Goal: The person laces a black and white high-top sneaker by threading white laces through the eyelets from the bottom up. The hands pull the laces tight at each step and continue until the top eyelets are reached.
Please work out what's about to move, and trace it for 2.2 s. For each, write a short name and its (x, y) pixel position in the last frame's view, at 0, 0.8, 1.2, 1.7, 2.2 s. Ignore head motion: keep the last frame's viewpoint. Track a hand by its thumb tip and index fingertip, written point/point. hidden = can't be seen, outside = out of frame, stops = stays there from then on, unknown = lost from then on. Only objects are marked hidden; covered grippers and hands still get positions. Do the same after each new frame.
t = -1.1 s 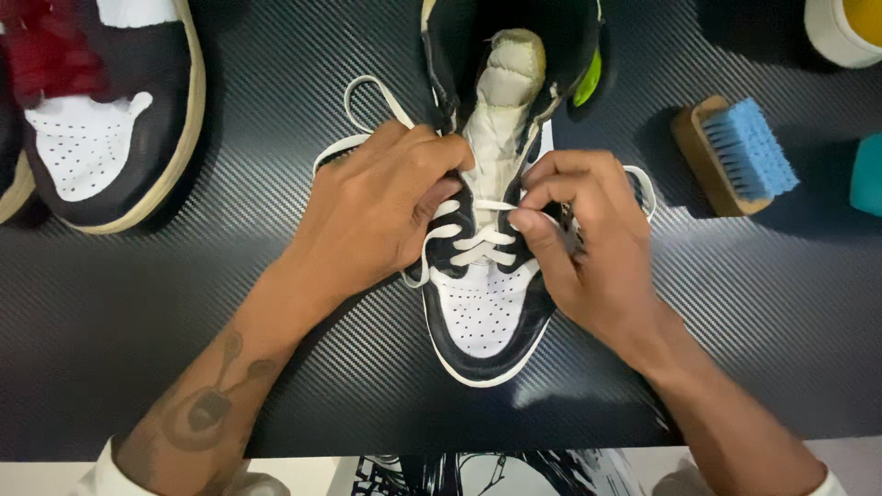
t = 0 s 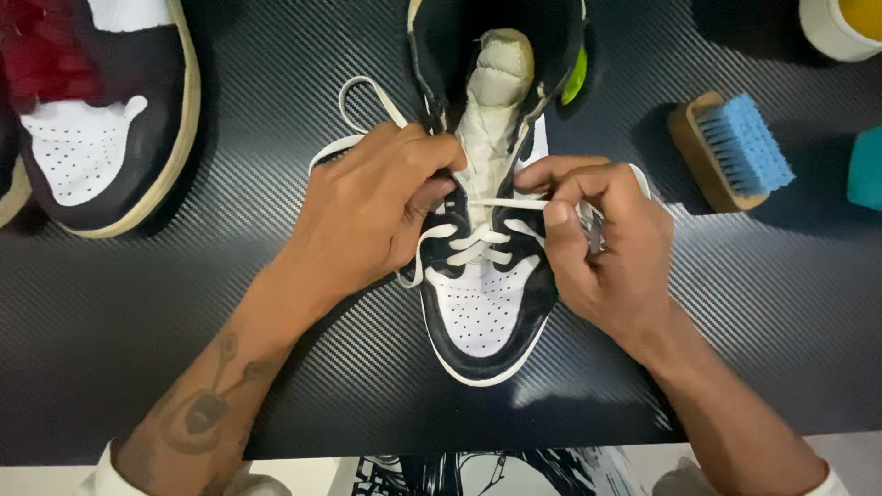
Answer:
white shoelace: (481, 241) (493, 237) (499, 240) stops
left hand: (446, 176)/(453, 162) (487, 251)/(469, 240) (486, 246)/(479, 228) (484, 235)/(468, 221) (481, 219)/(467, 220)
right hand: (559, 197)/(558, 202) (542, 209)/(495, 199) (589, 178)/(592, 145) (562, 193)/(495, 177) (588, 187)/(536, 184)

